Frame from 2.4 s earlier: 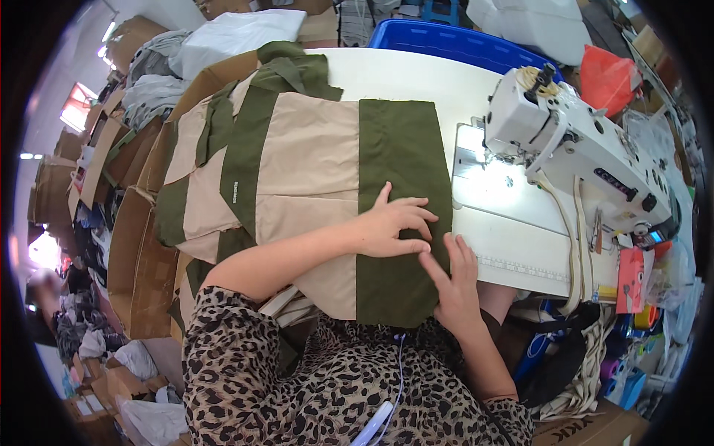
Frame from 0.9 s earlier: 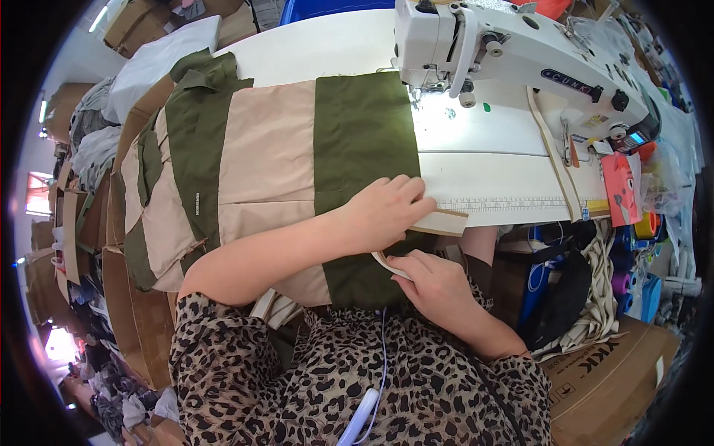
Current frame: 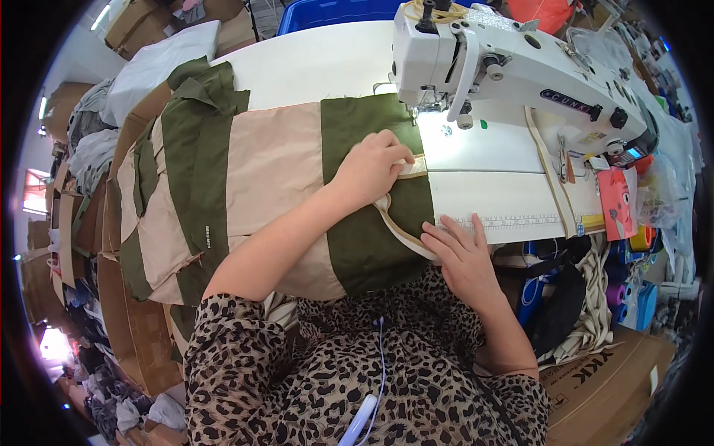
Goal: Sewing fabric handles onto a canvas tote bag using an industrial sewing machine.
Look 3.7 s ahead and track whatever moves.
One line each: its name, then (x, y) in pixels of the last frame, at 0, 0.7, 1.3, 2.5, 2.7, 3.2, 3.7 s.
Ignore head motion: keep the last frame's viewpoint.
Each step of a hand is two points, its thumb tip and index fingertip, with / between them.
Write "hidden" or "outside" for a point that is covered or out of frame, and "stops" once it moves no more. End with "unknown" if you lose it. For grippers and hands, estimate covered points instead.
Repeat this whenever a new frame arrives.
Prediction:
green and beige tote bag panel: (299, 190) (285, 184) (287, 181) (297, 167) stops
cream webbing handle strap: (390, 223) (368, 215) (367, 212) (382, 184) (382, 188) stops
left hand: (398, 169)/(404, 161) (389, 169)/(400, 158) (389, 171)/(402, 160) (400, 148)/(406, 140) stops
right hand: (442, 259)/(429, 246) (406, 261)/(397, 240) (406, 260)/(398, 242) (415, 234)/(410, 213) stops

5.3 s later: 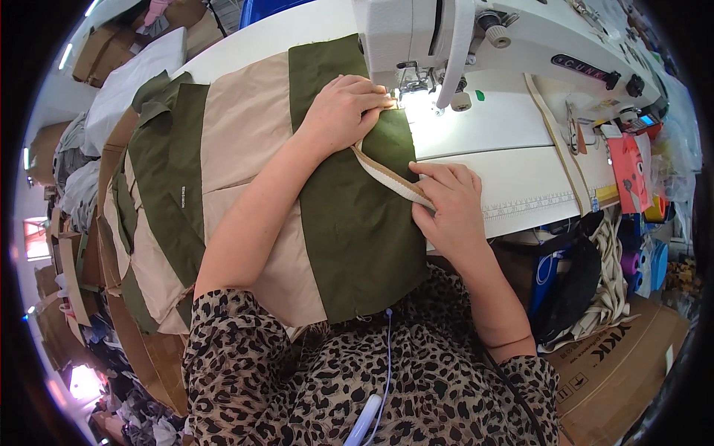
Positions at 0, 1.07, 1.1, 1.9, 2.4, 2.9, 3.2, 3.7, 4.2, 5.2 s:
green and beige tote bag panel: (277, 173) (277, 184) (277, 184) (277, 184) (276, 184) (276, 190) (277, 190) (276, 175) stops
cream webbing handle strap: (370, 167) (293, 188) (290, 185) (260, 168) (255, 159) (266, 162) (269, 161) (263, 146) (263, 146) (254, 154)
left hand: (376, 109)/(387, 104) (310, 205)/(331, 198) (299, 204)/(322, 194) (389, 221)/(404, 196) (386, 216)/(409, 194) (396, 223)/(413, 195) (397, 222)/(413, 194) (388, 202)/(409, 179) (359, 197)/(375, 171) (244, 136)/(235, 124)
right hand: (418, 202)/(416, 193) (471, 244)/(463, 238) (464, 238)/(454, 230) (443, 246)/(424, 229) (433, 246)/(421, 234) (441, 247)/(427, 238) (442, 246)/(428, 238) (439, 235)/(425, 222) (436, 226)/(429, 219) (434, 224)/(412, 196)

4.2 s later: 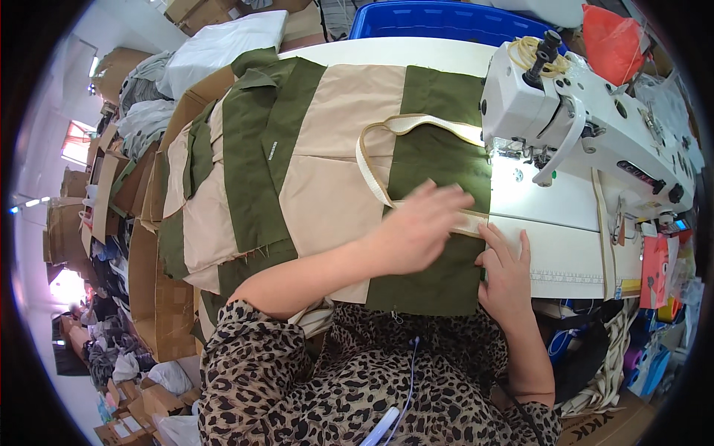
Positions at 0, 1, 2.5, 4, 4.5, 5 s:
green and beige tote bag panel: (368, 181) (368, 181) (370, 162) (377, 146) stops
cream webbing handle strap: (361, 154) (356, 158) (361, 127) (365, 116) (364, 112) (367, 111)
left hand: (435, 228)/(457, 211) (351, 139)/(343, 124) (463, 198)/(472, 193) (464, 187)/(474, 181) (466, 177)/(474, 171) (465, 180)/(477, 177)
right hand: (485, 273)/(483, 265) (484, 271)/(475, 242) (485, 245)/(478, 226) (481, 250)/(478, 226) (485, 247)/(476, 222) (484, 248)/(480, 235)

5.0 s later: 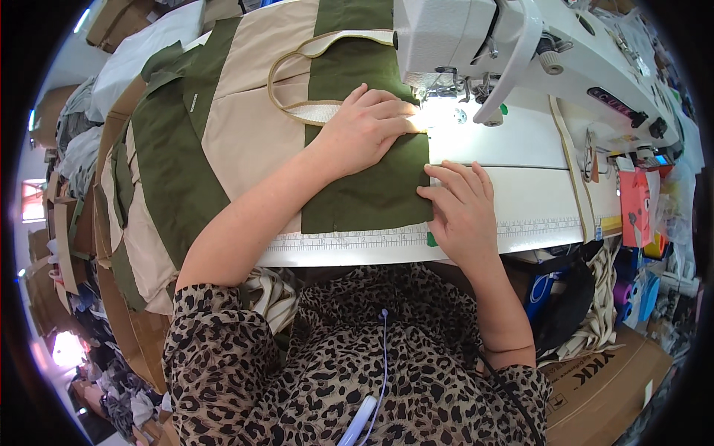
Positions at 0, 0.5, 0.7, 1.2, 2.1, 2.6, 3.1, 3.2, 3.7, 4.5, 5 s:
green and beige tote bag panel: (286, 117) (289, 112) (294, 105) (297, 99) (276, 170) (229, 241) (219, 286) (192, 330) (210, 372) (217, 359) (217, 359)
cream webbing handle strap: (271, 80) (271, 73) (275, 67) (276, 63) (253, 148) (236, 235) (301, 261) (386, 280) (221, 303) (240, 330) (240, 330)
green and beige bag panel with pocket: (136, 206) (136, 206) (136, 206) (136, 206) (136, 206) (136, 206) (136, 206) (136, 206) (136, 206) (164, 191) (148, 217)
left hand: (399, 132)/(412, 126) (396, 114)/(409, 111) (396, 103)/(409, 98) (394, 105)/(410, 98) (385, 190)/(406, 182) (285, 247)/(290, 238) (212, 193)/(195, 167) (186, 239)/(178, 214) (183, 393)/(173, 385) (133, 208)/(122, 196) (204, 255)/(193, 239)
right hand: (434, 206)/(426, 192) (431, 202)/(426, 178) (430, 194)/(428, 169) (429, 194)/(428, 172) outside (333, 266)/(331, 198) (351, 269)/(341, 211) (393, 316)/(429, 211) (272, 324)/(237, 297) (309, 306)/(286, 288) (314, 268)/(290, 246)

